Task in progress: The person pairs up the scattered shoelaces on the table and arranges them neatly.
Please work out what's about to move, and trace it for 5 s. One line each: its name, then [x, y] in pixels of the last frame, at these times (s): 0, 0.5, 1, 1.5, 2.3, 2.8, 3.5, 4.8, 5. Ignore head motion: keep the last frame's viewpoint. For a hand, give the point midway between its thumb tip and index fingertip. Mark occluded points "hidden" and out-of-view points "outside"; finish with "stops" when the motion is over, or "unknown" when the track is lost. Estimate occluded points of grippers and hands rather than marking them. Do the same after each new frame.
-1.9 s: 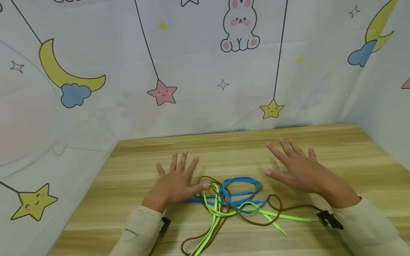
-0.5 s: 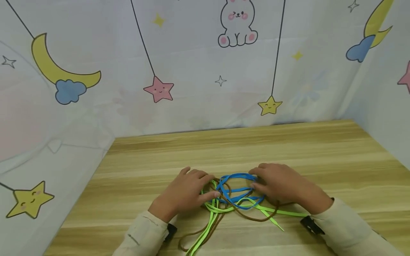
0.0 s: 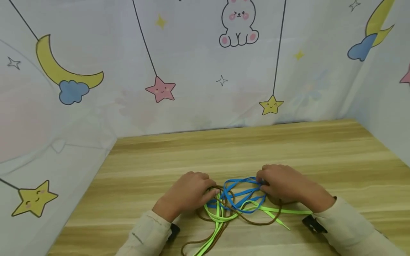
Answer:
blue shoelace: [243, 181] [246, 183] [249, 183] [250, 178] [262, 162] [264, 151] [256, 151] [239, 140] [239, 141]
left hand: [214, 190] [214, 190] [215, 189] [230, 188] [235, 188] [213, 177] [180, 158] [158, 148] [158, 148]
right hand: [256, 186] [263, 184] [260, 177] [255, 169] [271, 152] [284, 144] [287, 148] [298, 134] [299, 131]

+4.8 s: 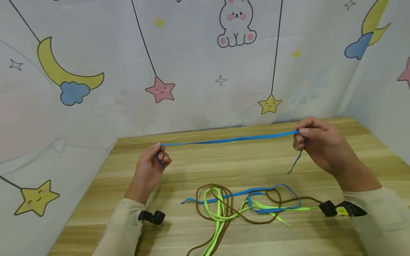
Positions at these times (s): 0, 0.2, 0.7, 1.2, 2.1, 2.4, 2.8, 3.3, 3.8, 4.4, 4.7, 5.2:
left hand: [158, 147] [158, 147] [164, 142] [160, 141] [162, 144] [161, 143] [162, 142] [166, 139] [166, 140] [166, 143] [165, 145] [161, 144]
right hand: [295, 132] [296, 129] [297, 130] [297, 127] [301, 131] [301, 131] [302, 128] [300, 125] [298, 126] stops

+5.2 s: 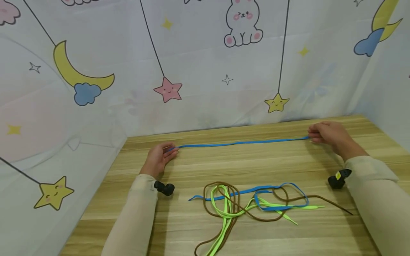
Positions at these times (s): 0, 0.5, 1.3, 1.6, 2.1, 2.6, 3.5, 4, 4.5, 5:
blue shoelace: [263, 188] [263, 188] [263, 188] [263, 188] [263, 188] [263, 188] [262, 183] [277, 177] [280, 175] [279, 166]
left hand: [169, 143] [165, 143] [176, 144] [185, 145] [196, 146] [208, 151] [214, 154] [232, 162] [247, 177] [243, 181]
right hand: [304, 126] [307, 125] [306, 129] [288, 133] [258, 156] [247, 180] [258, 182] [261, 165] [265, 156] [270, 147]

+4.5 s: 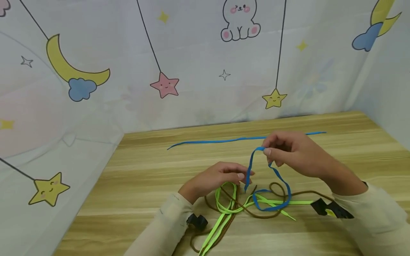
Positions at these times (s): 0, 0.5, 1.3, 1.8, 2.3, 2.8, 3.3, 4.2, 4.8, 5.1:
blue shoelace: [276, 171] [276, 162] [283, 149] [276, 136] [264, 133] [253, 131] [248, 129] [249, 129] [248, 133] [248, 134]
left hand: [243, 173] [239, 177] [213, 149] [196, 138] [177, 135] [169, 135] [163, 135] [165, 138] [168, 139] [172, 140]
right hand: [261, 151] [267, 143] [278, 131] [276, 134] [276, 133] [281, 131] [289, 125] [309, 119] [317, 120] [315, 123]

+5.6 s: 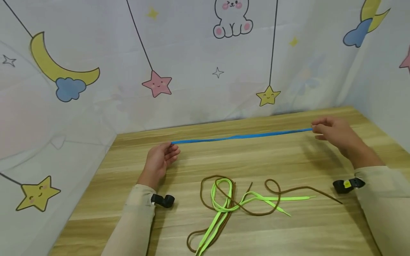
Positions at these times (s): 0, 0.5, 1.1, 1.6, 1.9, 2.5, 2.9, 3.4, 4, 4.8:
blue shoelace: [242, 137] [243, 143] [245, 141] [246, 141] [246, 141] [246, 145] [244, 143] [245, 142] stops
left hand: [170, 142] [167, 144] [182, 144] [179, 145] [180, 144] [181, 146] [177, 146] stops
right hand: [306, 125] [303, 128] [300, 131] [300, 131] [299, 131] [300, 131] [302, 130] [306, 127] [311, 126] [315, 124]

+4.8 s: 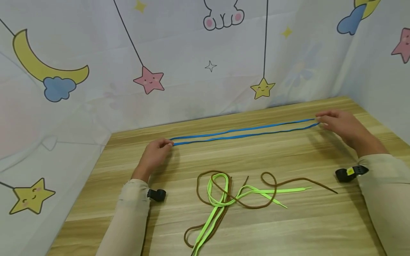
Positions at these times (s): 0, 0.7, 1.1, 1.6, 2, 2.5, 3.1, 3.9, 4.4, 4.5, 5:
brown shoelace: [254, 207] [254, 207] [254, 207] [254, 207] [254, 207] [242, 207] [238, 207] [264, 140] [289, 105] [290, 101] [294, 91]
left hand: [171, 143] [170, 140] [178, 142] [198, 153] [209, 162] [210, 176] [221, 176] [203, 173] [192, 165] [191, 161] [182, 150]
right hand: [310, 116] [288, 120] [266, 139] [244, 169] [234, 186] [231, 210] [232, 206] [268, 143] [305, 108] [309, 104] [316, 96]

